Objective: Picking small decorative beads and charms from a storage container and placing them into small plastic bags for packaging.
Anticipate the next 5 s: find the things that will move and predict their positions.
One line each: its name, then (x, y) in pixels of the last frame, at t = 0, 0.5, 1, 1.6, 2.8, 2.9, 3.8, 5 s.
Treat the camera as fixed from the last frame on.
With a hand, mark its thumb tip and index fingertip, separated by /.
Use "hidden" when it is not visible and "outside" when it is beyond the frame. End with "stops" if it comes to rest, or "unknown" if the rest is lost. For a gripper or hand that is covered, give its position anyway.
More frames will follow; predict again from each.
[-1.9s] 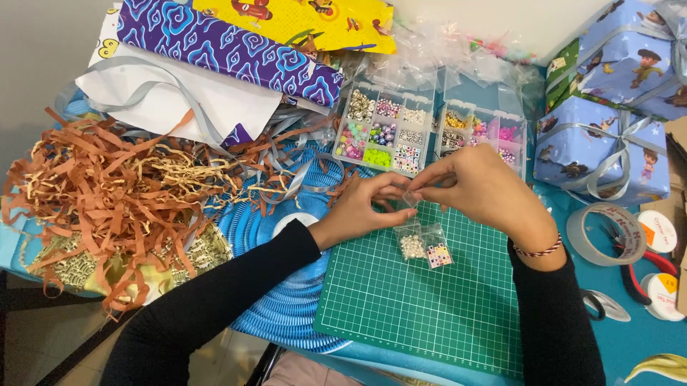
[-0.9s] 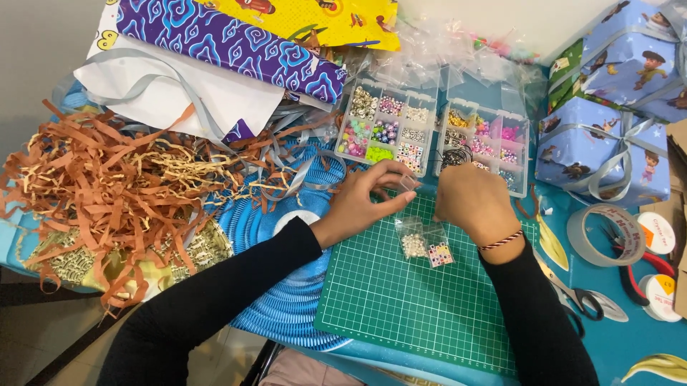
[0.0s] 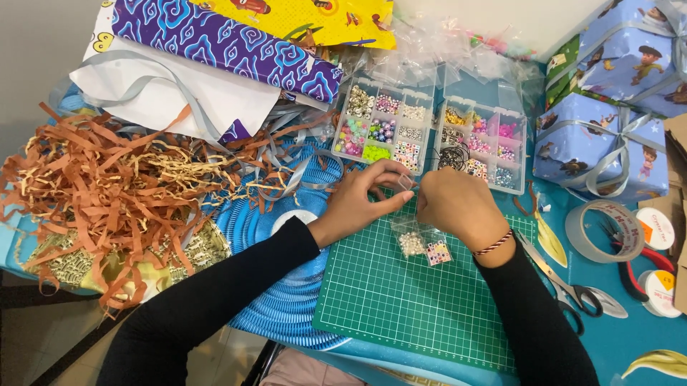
right hand: (430, 208)/(432, 213) (431, 213)/(436, 215) (426, 183)/(421, 184) (424, 219)/(422, 212) (486, 194)/(495, 203) (485, 196)/(495, 192) (477, 185)/(472, 186) (504, 178)/(498, 175)

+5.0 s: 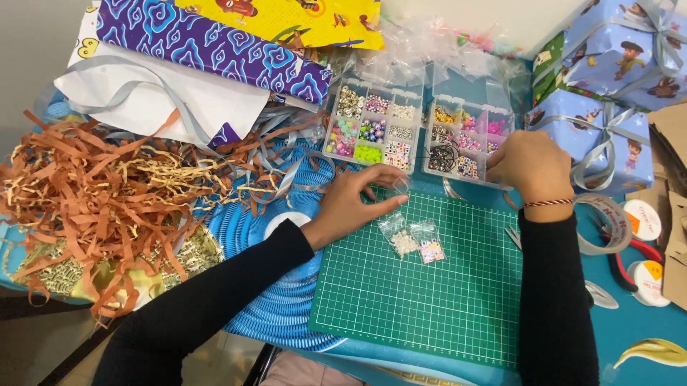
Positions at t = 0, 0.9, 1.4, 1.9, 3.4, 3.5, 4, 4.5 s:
right hand: (494, 175)/(489, 172) (498, 163)/(500, 162) (444, 171)/(437, 175) (415, 193)/(404, 181) (439, 218)/(431, 213) (438, 218)/(428, 213) (443, 199)/(438, 201) (428, 202)/(427, 197)

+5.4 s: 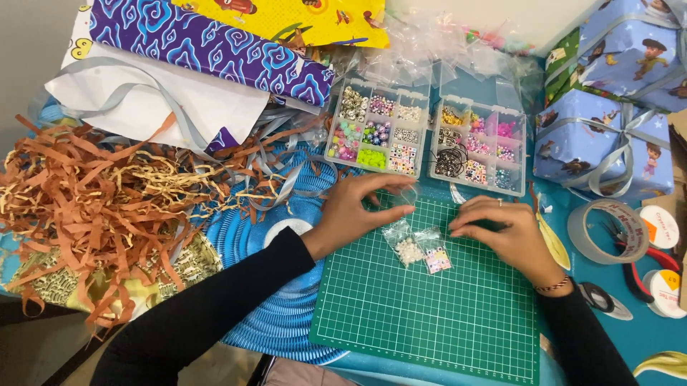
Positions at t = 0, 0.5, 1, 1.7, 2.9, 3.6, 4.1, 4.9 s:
right hand: (451, 234)/(452, 228) (430, 205)/(439, 189) (472, 186)/(464, 182) (454, 195)/(445, 193) (450, 197)/(444, 192) (464, 195)/(452, 197) (435, 203)/(429, 195) (477, 202)/(475, 207)

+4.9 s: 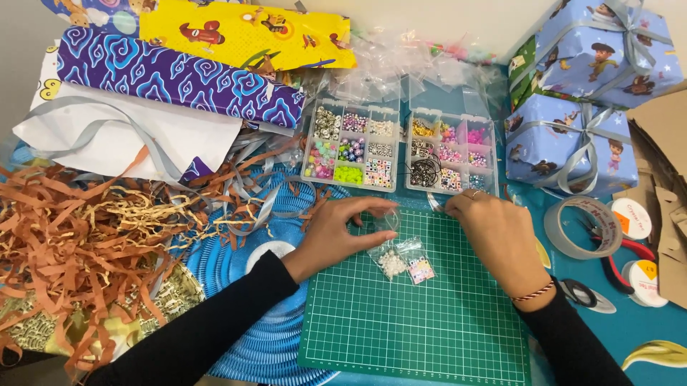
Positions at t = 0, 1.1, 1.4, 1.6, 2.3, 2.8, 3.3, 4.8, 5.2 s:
right hand: (454, 211)/(453, 215) (412, 217)/(402, 214) (509, 183)/(500, 182) (489, 185)/(479, 180) (476, 186)/(469, 180) (490, 173)/(486, 165) (421, 200)/(421, 185) (406, 217)/(399, 207) (415, 209)/(407, 197)

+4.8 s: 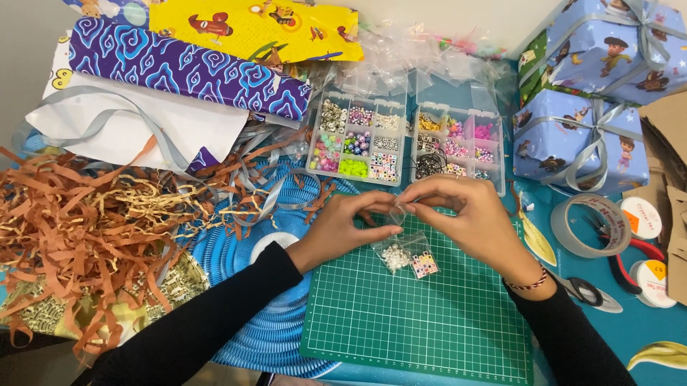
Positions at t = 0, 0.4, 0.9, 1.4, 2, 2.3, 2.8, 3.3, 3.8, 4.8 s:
right hand: (409, 209)/(402, 199) (419, 201)/(411, 189) (492, 173)/(479, 178) (482, 182)/(474, 177) (479, 181)/(479, 173) (489, 173)/(484, 168) (473, 176)/(468, 172) (404, 206)/(396, 196) (405, 209)/(393, 202) (403, 196)/(392, 196)

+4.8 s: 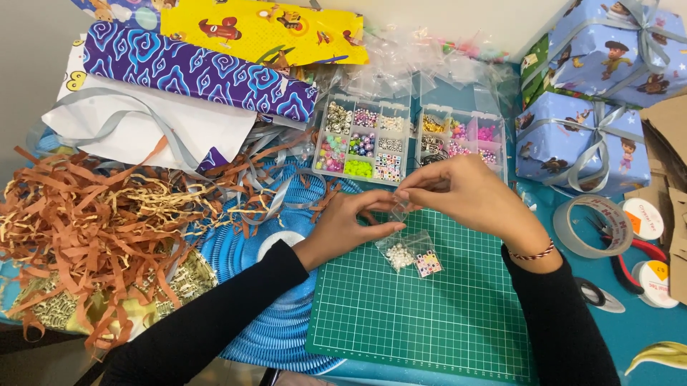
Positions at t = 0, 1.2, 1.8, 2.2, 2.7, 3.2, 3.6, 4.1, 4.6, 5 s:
small clear plastic zip bag: (398, 212) (390, 199) (392, 202) (394, 201) (395, 204) (395, 205) (394, 207) (398, 212) stops
left hand: (402, 228)/(402, 198) (393, 212)/(396, 185) (394, 215)/(398, 186) (396, 218)/(398, 190) (397, 217)/(401, 191) (397, 219)/(401, 193) (398, 219)/(402, 193) (404, 228)/(405, 197) stops
right hand: (408, 195)/(397, 195) (489, 171)/(485, 174) (488, 183)/(483, 186) (481, 180)/(478, 177) (489, 178)/(486, 183) (500, 175)/(494, 175) (496, 172)/(492, 177) (422, 203)/(406, 193) (409, 207)/(397, 200) (411, 211)/(400, 202)

